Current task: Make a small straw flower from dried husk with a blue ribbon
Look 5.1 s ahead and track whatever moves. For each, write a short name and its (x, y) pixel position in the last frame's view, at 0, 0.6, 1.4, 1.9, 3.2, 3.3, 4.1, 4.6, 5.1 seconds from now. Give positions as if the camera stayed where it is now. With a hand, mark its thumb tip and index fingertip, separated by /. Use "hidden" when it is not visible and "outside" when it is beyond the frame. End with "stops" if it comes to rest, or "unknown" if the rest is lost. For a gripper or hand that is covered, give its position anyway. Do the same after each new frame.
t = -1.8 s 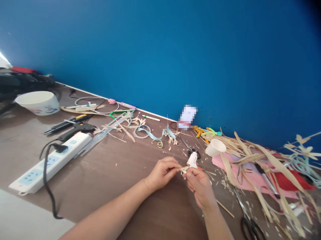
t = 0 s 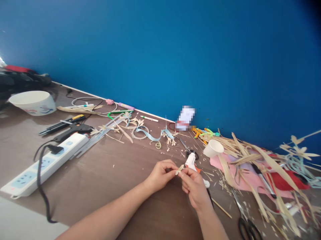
small dried husk flower: (180, 170) (178, 166) (181, 176) (180, 182) (182, 187) (180, 188) (180, 182) (180, 175) (181, 176)
left hand: (180, 172)/(181, 173) (180, 169)/(178, 172) (181, 176)/(181, 179) (181, 181)/(180, 183) (181, 186)/(183, 188) (180, 185)/(183, 188) (180, 182)/(181, 183) (180, 176)/(180, 176) (181, 184)/(179, 184)
right hand: (180, 171)/(182, 177) (188, 168)/(187, 170) (182, 170)/(182, 177) (179, 171)/(183, 180) (182, 174)/(186, 182) (184, 171)/(188, 181) (183, 172)/(184, 180) (183, 173)/(184, 178) (186, 173)/(188, 178)

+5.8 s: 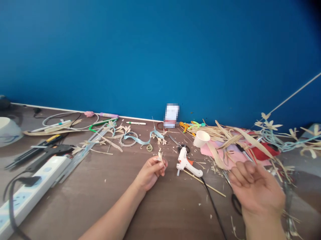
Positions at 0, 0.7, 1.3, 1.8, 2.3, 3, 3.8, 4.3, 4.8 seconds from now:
small dried husk flower: (160, 157) (164, 159) (165, 159) (168, 166) (157, 158) (158, 164) (167, 172) (172, 178) (175, 178)
left hand: (166, 164)/(165, 165) (167, 164)/(166, 165) (167, 165)/(165, 166) (171, 172)/(170, 172) (160, 164)/(160, 163) (162, 171)/(164, 172) unknown
right hand: (253, 165)/(250, 174) (213, 175)/(208, 177) (193, 171)/(194, 187) (191, 180)/(199, 160) unknown

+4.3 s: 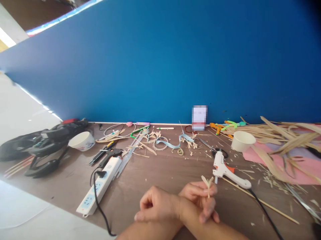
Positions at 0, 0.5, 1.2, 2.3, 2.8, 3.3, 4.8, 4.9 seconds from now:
small dried husk flower: (208, 183) (213, 184) (203, 164) (202, 167) (200, 167) (204, 172) stops
left hand: (207, 192)/(209, 195) (218, 192)/(217, 196) (206, 170)/(206, 171) (205, 172)/(205, 173) (203, 171)/(203, 172) (206, 174)/(207, 176) (204, 175)/(204, 174) (204, 174)/(203, 174)
right hand: (133, 222)/(146, 221) (193, 193)/(197, 193) (210, 174)/(208, 168) (206, 169)/(206, 171) (204, 170)/(204, 170) stops

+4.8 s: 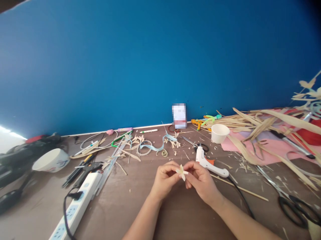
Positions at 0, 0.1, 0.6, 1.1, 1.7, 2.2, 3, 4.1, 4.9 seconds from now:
small dried husk flower: (182, 172) (182, 172) (185, 173) (189, 179) (191, 182) (194, 188) (180, 163) (185, 167) (180, 162)
left hand: (184, 175)/(184, 174) (184, 175)/(184, 174) (183, 171)/(186, 173) (187, 177)/(189, 179) (190, 183)/(191, 186) (191, 186)/(192, 189) (179, 166)/(180, 167) (183, 171)/(186, 172) (181, 166)/(182, 168)
right hand: (184, 172)/(184, 172) (183, 172)/(184, 171) (190, 166)/(187, 170) (186, 169)/(192, 175) (188, 170)/(188, 175) (183, 177)/(195, 182) (187, 169)/(186, 168) unknown

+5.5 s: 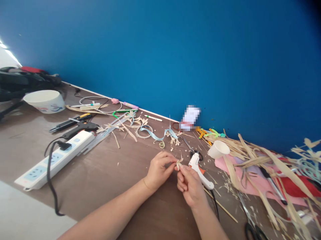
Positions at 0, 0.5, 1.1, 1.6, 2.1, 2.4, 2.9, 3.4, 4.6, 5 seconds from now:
small dried husk flower: (180, 164) (181, 165) (175, 155) (177, 157) (177, 157) (177, 158) (190, 186) (190, 188) stops
white hot glue gun: (197, 169) (197, 169) (197, 169) (196, 170) (224, 161) (240, 141) (225, 147) stops
left hand: (175, 163)/(179, 162) (175, 165)/(178, 167) (178, 160)/(176, 163) (179, 161)/(177, 164) (179, 161)/(177, 164) (180, 162)/(177, 165) (192, 195)/(186, 194) (191, 195)/(187, 195) stops
right hand: (181, 165)/(177, 170) (178, 170)/(180, 174) (186, 166)/(185, 164) (202, 177)/(202, 168) (223, 172)/(229, 164) (238, 150)/(247, 144) (229, 153)/(231, 146) (224, 150)/(227, 142) (227, 138)/(228, 136) (231, 136)/(231, 135)

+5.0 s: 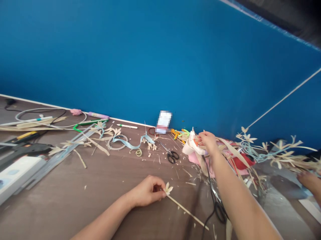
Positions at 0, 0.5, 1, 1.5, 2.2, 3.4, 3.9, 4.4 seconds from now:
small dried husk flower: (168, 190) (168, 189) (158, 167) (155, 165) (158, 174) (145, 156) (149, 186) (142, 154)
left hand: (170, 196)/(166, 198) (169, 197)/(166, 198) (160, 172)/(158, 173) (160, 170)/(157, 171) (162, 182)/(165, 176) (149, 162)/(147, 161) (155, 194)/(153, 194) (148, 161)/(146, 161)
right hand: (198, 133)/(197, 133) (205, 118)/(205, 119) (182, 165)/(183, 168) (183, 176)/(175, 163) (175, 165)/(165, 153) unknown

